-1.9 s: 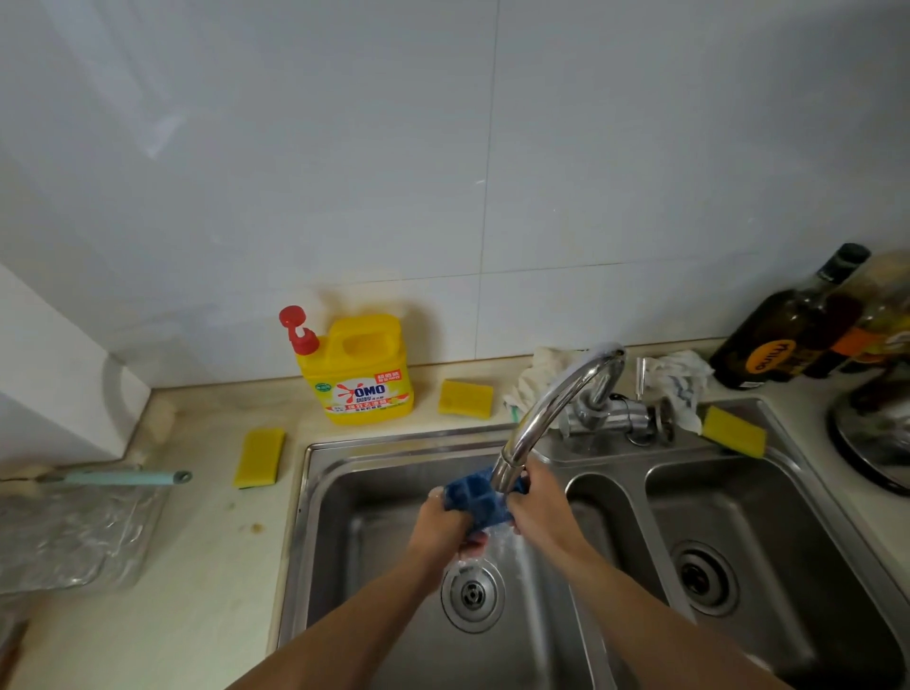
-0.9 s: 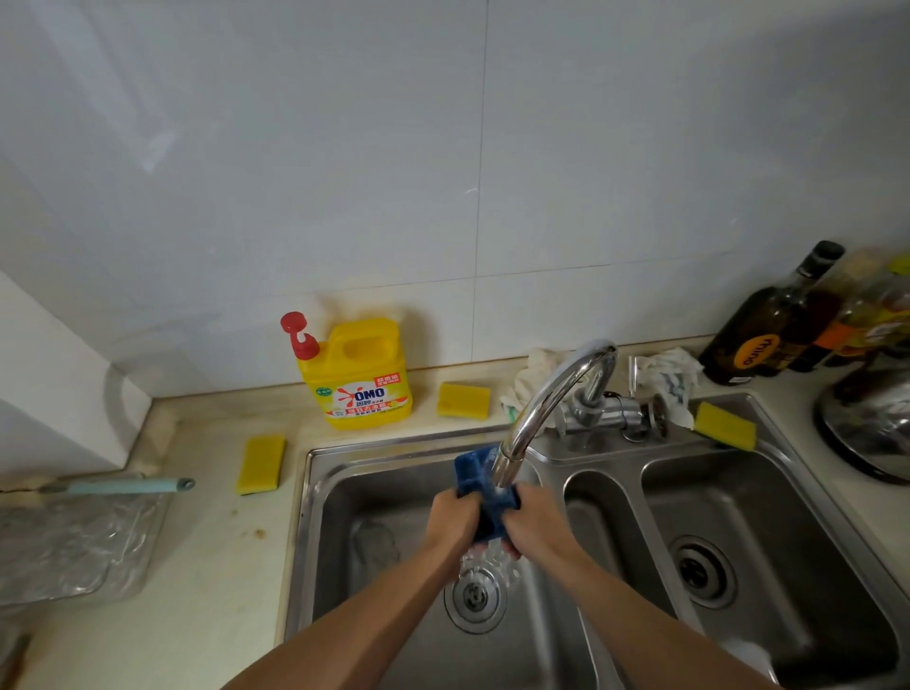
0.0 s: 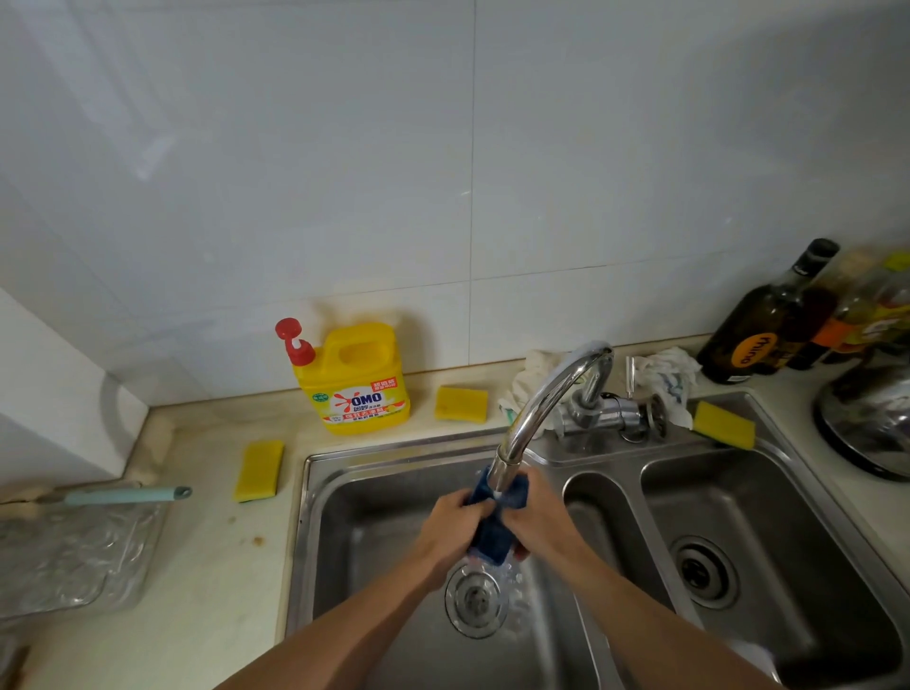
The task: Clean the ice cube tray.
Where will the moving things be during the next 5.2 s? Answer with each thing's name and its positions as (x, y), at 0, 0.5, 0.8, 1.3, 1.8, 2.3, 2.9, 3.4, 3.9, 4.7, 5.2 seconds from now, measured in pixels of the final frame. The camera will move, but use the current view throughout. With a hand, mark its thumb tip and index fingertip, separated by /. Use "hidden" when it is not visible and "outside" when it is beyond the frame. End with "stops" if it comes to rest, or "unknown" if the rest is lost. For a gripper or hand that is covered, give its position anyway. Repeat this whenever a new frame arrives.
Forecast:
blue silicone ice cube tray: (496, 515) (480, 511) (492, 511) (475, 509) (489, 510) (509, 511) (507, 502) (476, 487) (472, 506) (525, 505) (510, 517)
left hand: (488, 506)/(497, 508) (457, 511)/(472, 498) (462, 505)/(476, 496) (460, 517)/(469, 503) (457, 500)/(468, 497) (455, 489)/(491, 507) (450, 475)/(483, 492) (420, 457)/(450, 459) (416, 465)/(446, 485) (486, 474)/(504, 494) (470, 483)/(486, 499)
right hand: (497, 506)/(505, 489) (503, 502)/(507, 488) (519, 511)/(514, 511) (495, 503)/(498, 493) (513, 499)/(511, 500) (531, 483)/(529, 489) (537, 478)/(528, 481) (503, 471)/(486, 478) (503, 480)/(489, 498) (563, 470)/(544, 511) (543, 476)/(522, 528)

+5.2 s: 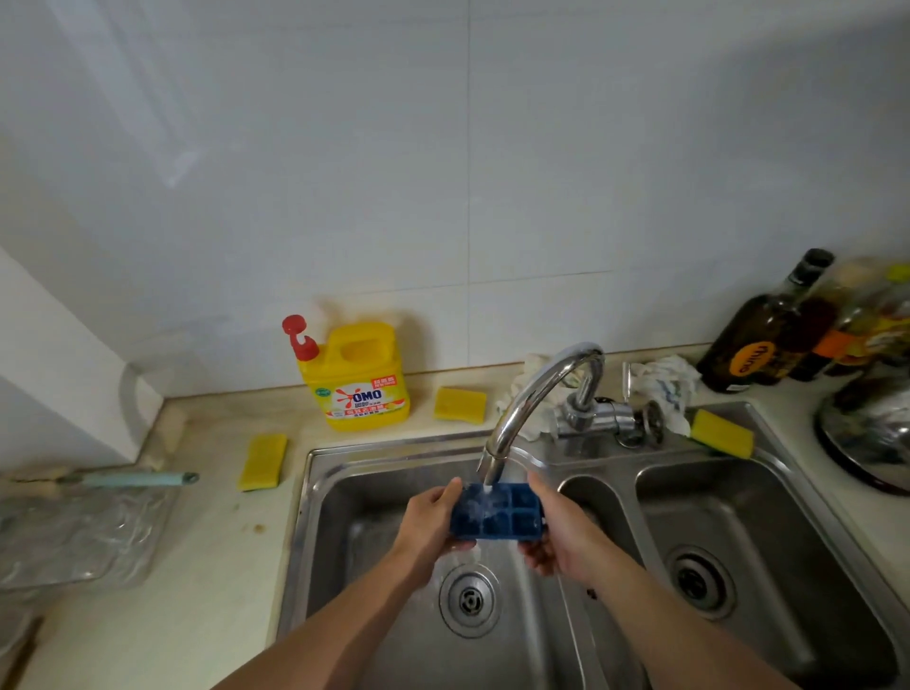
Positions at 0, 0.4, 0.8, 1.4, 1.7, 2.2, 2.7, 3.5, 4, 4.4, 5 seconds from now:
blue silicone ice cube tray: (498, 512) (512, 514) (512, 542) (676, 498) (793, 576) (822, 644) outside outside stops
blue silicone ice cube tray: hidden hidden outside outside outside outside outside outside outside outside (551, 520)
translucent plastic tray lid: hidden hidden outside outside outside outside outside outside outside outside (545, 516)
left hand: (460, 478)/(476, 494) (475, 490)/(490, 496) (454, 527)/(460, 546) (547, 554)/(556, 572) (654, 557)/(659, 573) (765, 592)/(761, 583) outside outside outside (878, 509)/(887, 534) (533, 488)/(564, 502)
right hand: (531, 473)/(509, 524) (549, 486)/(520, 522) (523, 542)/(525, 547) (692, 547)/(718, 500) (821, 610)/(843, 567) (870, 682)/(865, 634) outside outside outside outside (574, 559)/(569, 533)

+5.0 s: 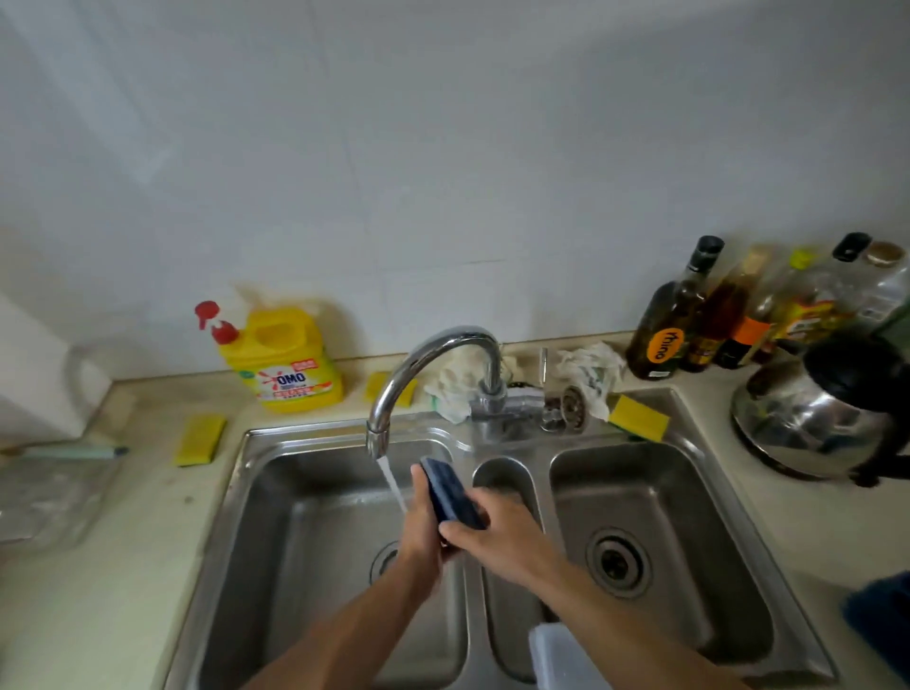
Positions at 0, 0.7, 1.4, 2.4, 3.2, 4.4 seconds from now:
blue silicone ice cube tray: (451, 497) (402, 482) (400, 490) (393, 495) (348, 482) (403, 508)
translucent plastic tray lid: (445, 492) (400, 475) (391, 483) (382, 489) (439, 441) (572, 665)
left hand: (421, 464)/(460, 479) (388, 458)/(404, 478) (380, 445)/(401, 470) (373, 444)/(399, 475) (332, 440)/(348, 473) (392, 483)/(392, 485)
right hand: (439, 527)/(452, 506) (389, 475)/(388, 484) (388, 484)/(386, 483) (380, 494)/(388, 503) (433, 472)/(450, 491) outside/(594, 601)

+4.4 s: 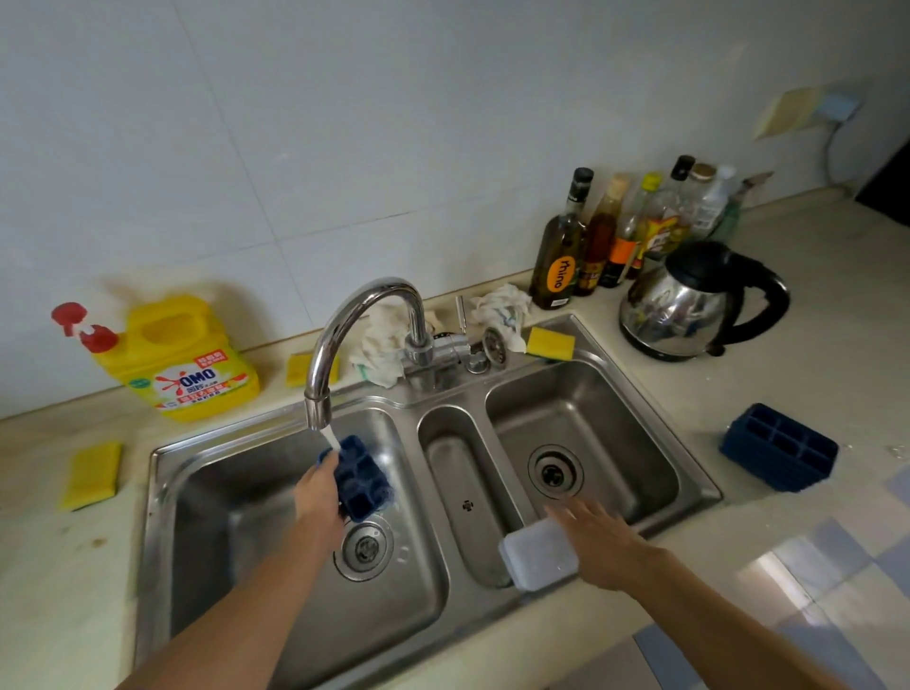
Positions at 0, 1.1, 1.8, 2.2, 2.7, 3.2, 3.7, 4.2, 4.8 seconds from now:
blue silicone ice cube tray: (355, 478) (346, 458) (310, 455) (339, 459) (325, 451) (322, 463) (347, 454) (340, 453) (322, 446)
translucent plastic tray lid: (540, 553) hidden hidden (529, 505) stops
left hand: (340, 455)/(339, 458) (312, 455)/(315, 451) (305, 467)/(310, 456) (323, 458)/(332, 424) (309, 479)/(322, 449) (296, 469)/(306, 463) (322, 461)/(332, 434) (309, 456)/(311, 436) (326, 460)/(330, 449)
right hand: (581, 562)/(546, 501) (368, 454)/(363, 460) (324, 451)/(329, 449) (342, 458)/(343, 444) (335, 442)/(350, 430) (345, 451)/(333, 439) (374, 440)/(364, 440) (357, 444)/(356, 444) (319, 420)/(323, 410)

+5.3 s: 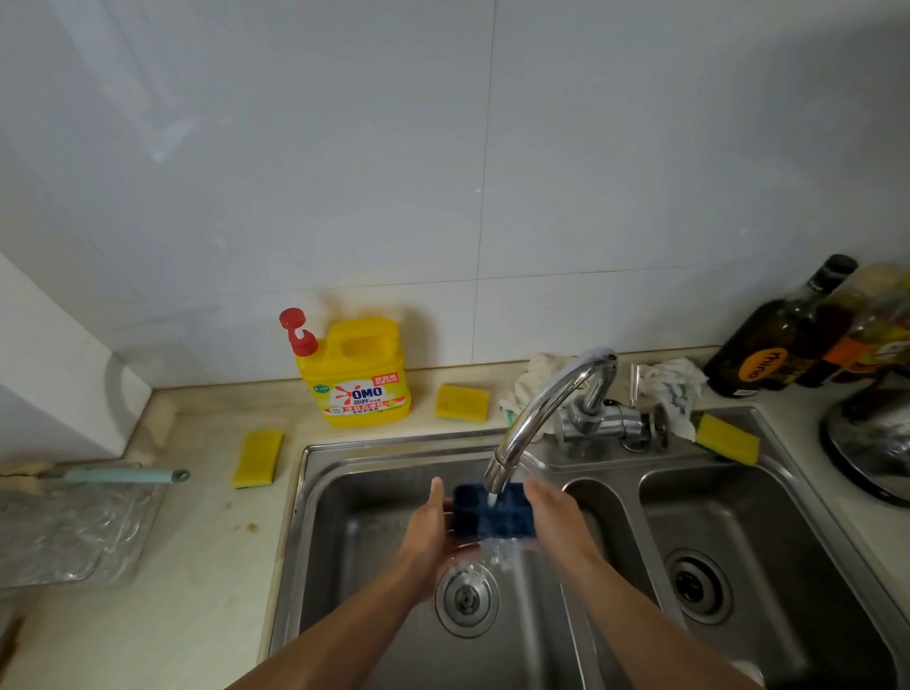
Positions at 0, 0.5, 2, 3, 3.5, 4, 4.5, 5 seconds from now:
blue silicone ice cube tray: (493, 511) (501, 520) (508, 510) (485, 513) (491, 511) (520, 522) (487, 505) (502, 538)
left hand: (440, 480)/(471, 504) (435, 485)/(468, 512) (428, 474)/(472, 499) (432, 476)/(466, 496) (439, 476)/(473, 496) (497, 497)/(524, 514) (489, 484)/(484, 495) (494, 509)/(505, 514)
right hand: (525, 483)/(512, 504) (531, 484)/(513, 504) (539, 472)/(520, 493) (528, 479)/(506, 497) (531, 483)/(511, 500) (555, 459)/(527, 492) (617, 355)/(625, 363) (596, 436)/(590, 435)

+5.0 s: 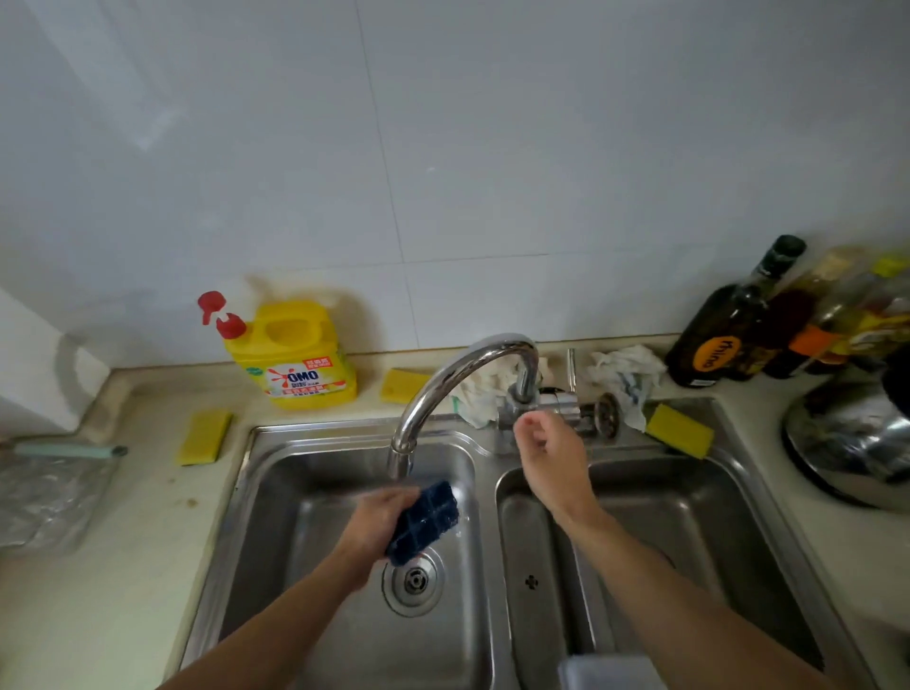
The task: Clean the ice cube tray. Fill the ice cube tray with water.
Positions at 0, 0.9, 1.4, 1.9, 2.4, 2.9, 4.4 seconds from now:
blue silicone ice cube tray: (421, 522) (575, 571) (787, 639) (756, 597) (708, 582) (658, 573) (651, 568)
left hand: (416, 494)/(427, 499) (565, 600)/(588, 542) (689, 600)/(669, 523) (657, 584)/(645, 528) (682, 567)/(683, 550) (640, 549)/(632, 549) (844, 578)/(853, 591)
right hand: (516, 424)/(512, 422) (587, 590)/(589, 531) (781, 649)/(792, 604) (750, 621)/(766, 614) (742, 568)/(726, 589) (766, 609)/(759, 605) outside

